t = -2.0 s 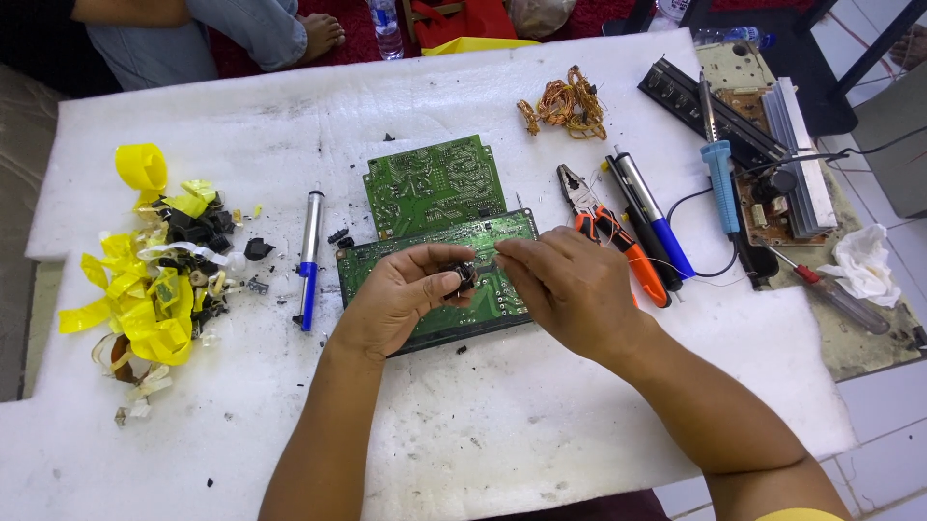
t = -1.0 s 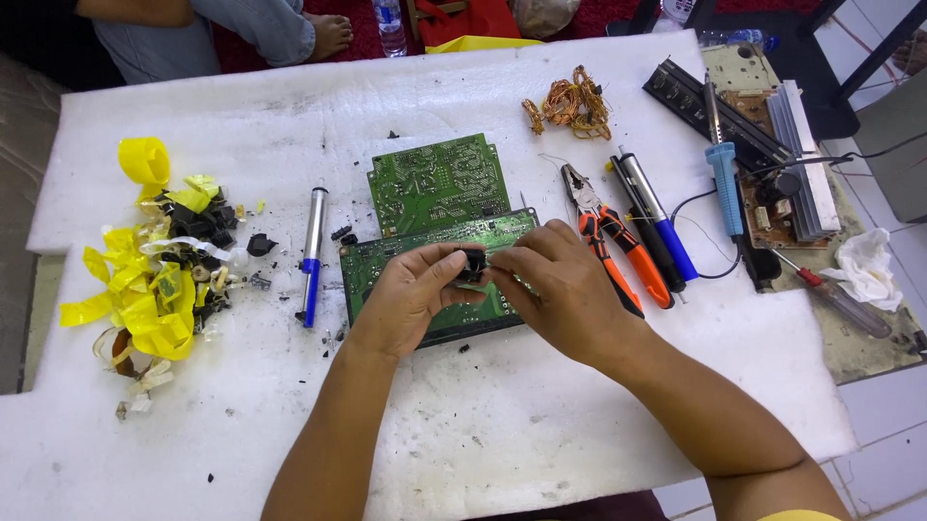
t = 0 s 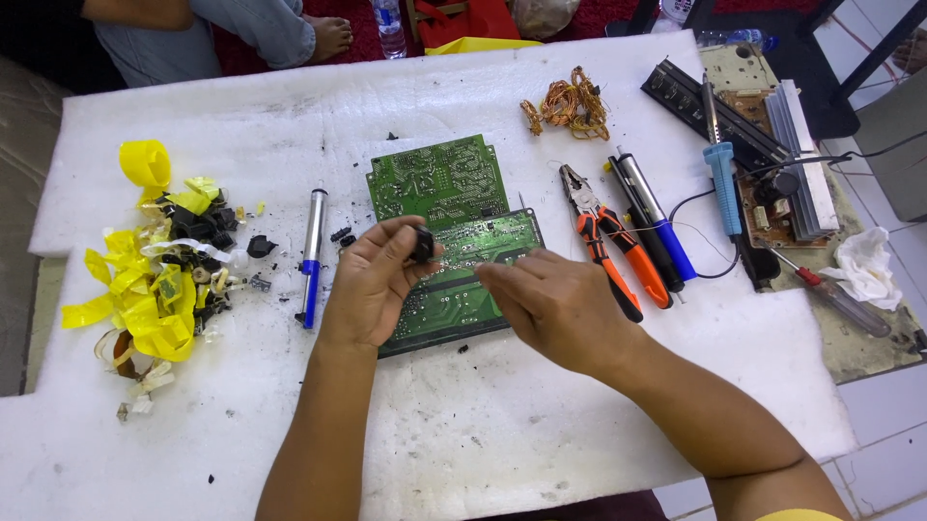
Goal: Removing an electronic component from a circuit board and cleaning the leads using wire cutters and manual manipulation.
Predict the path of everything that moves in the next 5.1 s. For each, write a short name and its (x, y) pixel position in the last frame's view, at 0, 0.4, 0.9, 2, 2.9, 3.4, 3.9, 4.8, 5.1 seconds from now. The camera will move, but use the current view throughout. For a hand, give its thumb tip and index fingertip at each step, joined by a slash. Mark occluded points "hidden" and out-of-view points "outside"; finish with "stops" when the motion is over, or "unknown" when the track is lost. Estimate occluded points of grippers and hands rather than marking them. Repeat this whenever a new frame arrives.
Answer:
small black transformer bobbin: (420, 245) (460, 253) (459, 265) (419, 237) (463, 289) (430, 234) (462, 270) (414, 229) (427, 235)
thin copper wire strand: (594, 224) (570, 214) (612, 253) (559, 262) (603, 260) (608, 270) (695, 326) (682, 335) (688, 334)
left hand: (409, 235)/(421, 220) (467, 260)/(447, 238) (471, 280)/(465, 246) (400, 231)/(406, 223) (458, 305)/(470, 260) (423, 247)/(418, 225) (481, 293)/(472, 249) (415, 241)/(419, 217) (421, 243)/(419, 222)
right hand: (494, 276)/(477, 275) (473, 295)/(472, 225) (488, 275)/(481, 252) (468, 297)/(463, 296) (496, 256)/(482, 245) (475, 287)/(462, 260) (486, 288)/(472, 255) (497, 256)/(484, 252) (482, 276)/(472, 250)

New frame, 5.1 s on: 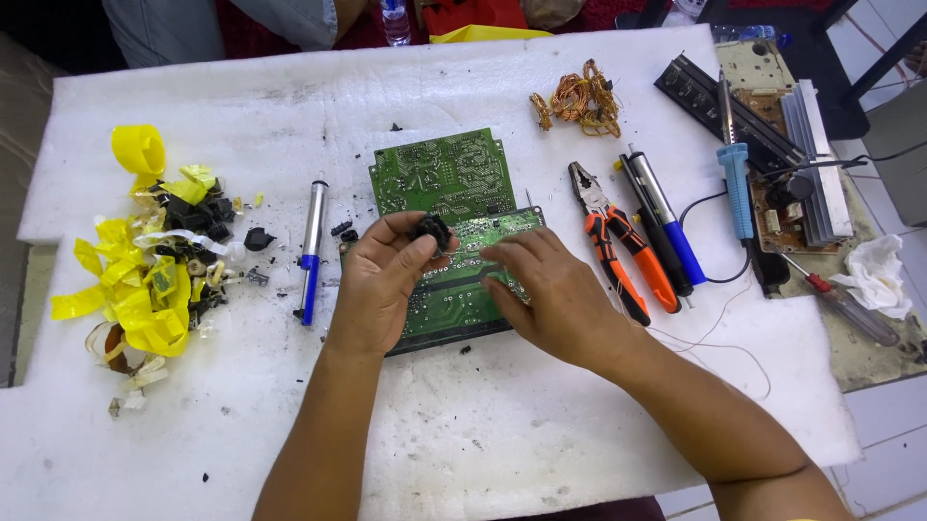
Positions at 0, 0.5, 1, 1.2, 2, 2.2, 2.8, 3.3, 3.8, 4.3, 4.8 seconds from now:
small black transformer bobbin: (433, 233) (462, 273) (469, 275) (454, 269) (471, 263) (461, 288) (467, 276) (463, 280) (436, 242) (412, 223) (463, 250)
thin copper wire strand: (702, 344) (721, 367) (726, 360) (726, 354) (732, 354) (734, 354) (744, 344) (744, 342) (747, 334) (744, 335) (731, 316)
left hand: (427, 241)/(425, 219) (476, 293)/(478, 255) (458, 282)/(459, 232) (460, 287)/(472, 250) (472, 281)/(467, 241) (468, 312)/(478, 273) (464, 291)/(476, 255) (467, 297)/(476, 257) (420, 248)/(433, 210) (395, 227)/(413, 215) (451, 246)/(475, 239)
right hand: (489, 277)/(480, 249) (492, 277)/(490, 270) (516, 253)/(514, 249) (518, 247)/(509, 237) (492, 274)/(486, 253) (490, 288)/(481, 264) (512, 255)/(498, 250) (532, 246)/(519, 232) (554, 227)/(539, 219) (558, 215)/(541, 208) (494, 270)/(485, 225)

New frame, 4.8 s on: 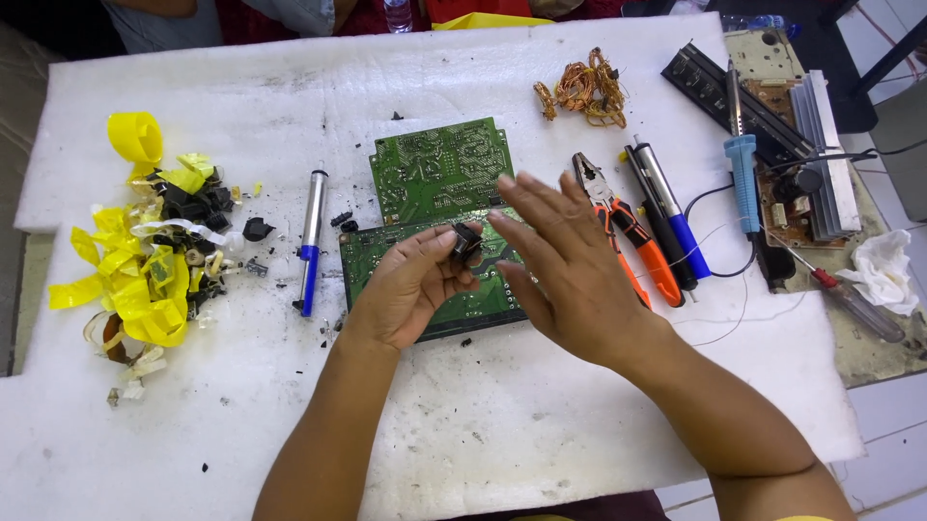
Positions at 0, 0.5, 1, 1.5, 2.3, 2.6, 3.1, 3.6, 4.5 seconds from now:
small black transformer bobbin: (465, 242) (467, 245) (442, 240) (411, 221) (465, 252) (455, 265) (457, 273) (419, 220) (470, 253)
thin copper wire strand: (739, 311) (735, 341) (741, 342) (734, 336) (741, 341) stops
left hand: (453, 238)/(477, 231) (463, 249)/(455, 227) (436, 238)/(435, 206) (405, 229)/(403, 206) (463, 258)/(456, 231) (472, 289)/(471, 248) (463, 291)/(459, 232) (404, 219)/(411, 208) (456, 247)/(486, 241)
right hand: (496, 263)/(487, 216) (486, 268)/(484, 262) (491, 263)/(484, 256) (502, 257)/(488, 250) (486, 267)/(484, 256) (482, 276)/(476, 264) (495, 260)/(487, 251) stops

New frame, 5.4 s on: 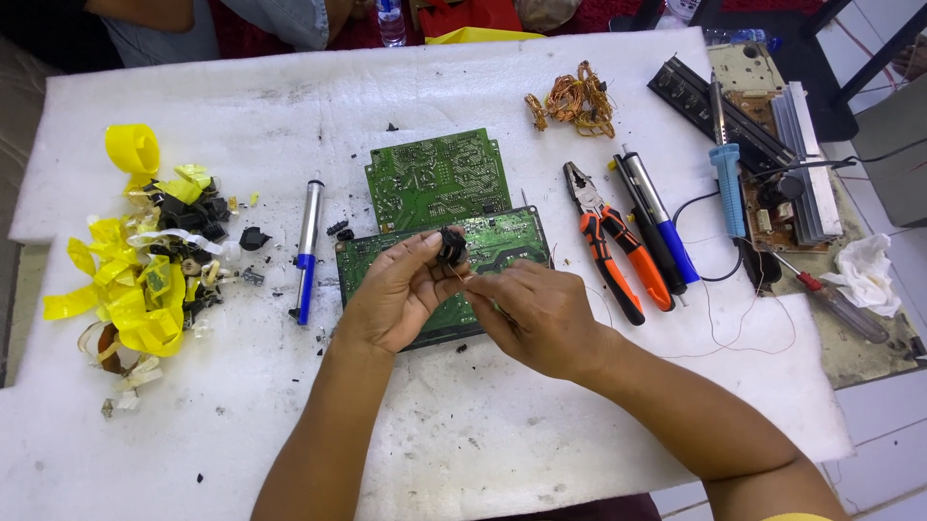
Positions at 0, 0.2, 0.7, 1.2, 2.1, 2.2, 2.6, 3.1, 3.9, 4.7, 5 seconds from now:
small black transformer bobbin: (450, 246) (450, 247) (434, 236) (473, 255) (454, 269) (449, 263) (440, 256) (407, 231) (459, 262) (467, 268) (457, 257)
thin copper wire strand: (720, 344) (722, 344) (720, 344) (724, 343) (729, 344) (727, 345) (726, 343) (725, 343) (713, 326) (711, 313) (706, 313)
left hand: (435, 242)/(456, 233) (435, 242)/(455, 227) (417, 234)/(441, 218) (471, 263)/(465, 237) (464, 281)/(470, 249) (452, 274)/(454, 241) (441, 262)/(433, 228) (402, 235)/(402, 218) (465, 276)/(459, 238) (467, 287)/(461, 239) (461, 267)/(461, 237)
right hand: (470, 292)/(463, 287) (476, 287)/(468, 285) (491, 267)/(480, 263) (493, 267)/(482, 243) (493, 272)/(484, 265) (495, 272)/(480, 265) (494, 264)/(481, 263) (501, 263)/(484, 261) (477, 282)/(477, 260) (497, 267)/(480, 249) (492, 268)/(470, 238)

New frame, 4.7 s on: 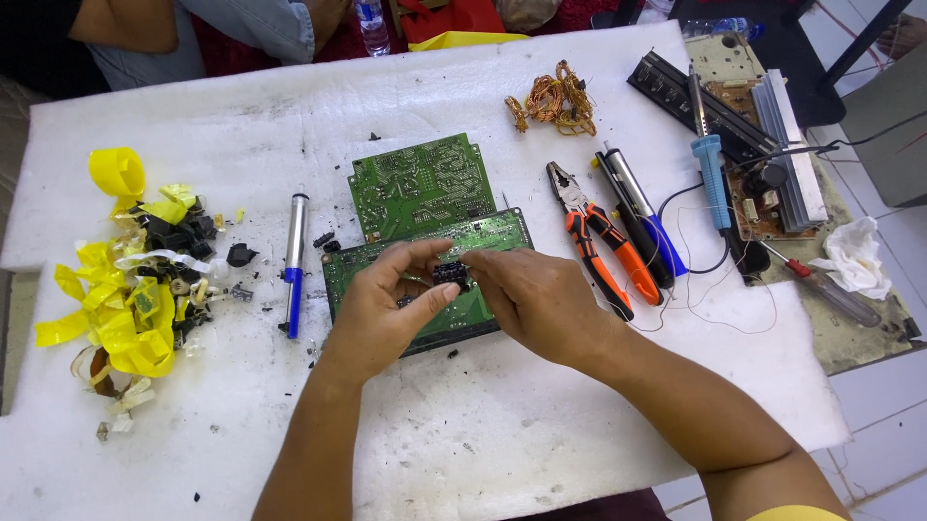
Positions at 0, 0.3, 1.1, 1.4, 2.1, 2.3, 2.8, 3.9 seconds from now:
small black transformer bobbin: (450, 274) (440, 263) (445, 261) (448, 263) (442, 257) (436, 254) (446, 281) (443, 270)
left hand: (452, 292)/(445, 244) (445, 272)/(444, 242) (428, 252)/(452, 254) (432, 252)/(457, 258) (436, 250)/(449, 241) (427, 243)/(442, 233) (447, 280)/(452, 257) (450, 281)/(438, 257)
right hand: (479, 270)/(462, 254) (476, 272)/(451, 244) (469, 279)/(460, 250) (470, 271)/(457, 253) (468, 287)/(456, 278) (457, 299)/(443, 292) (477, 264)/(466, 256) (470, 277)/(472, 271)

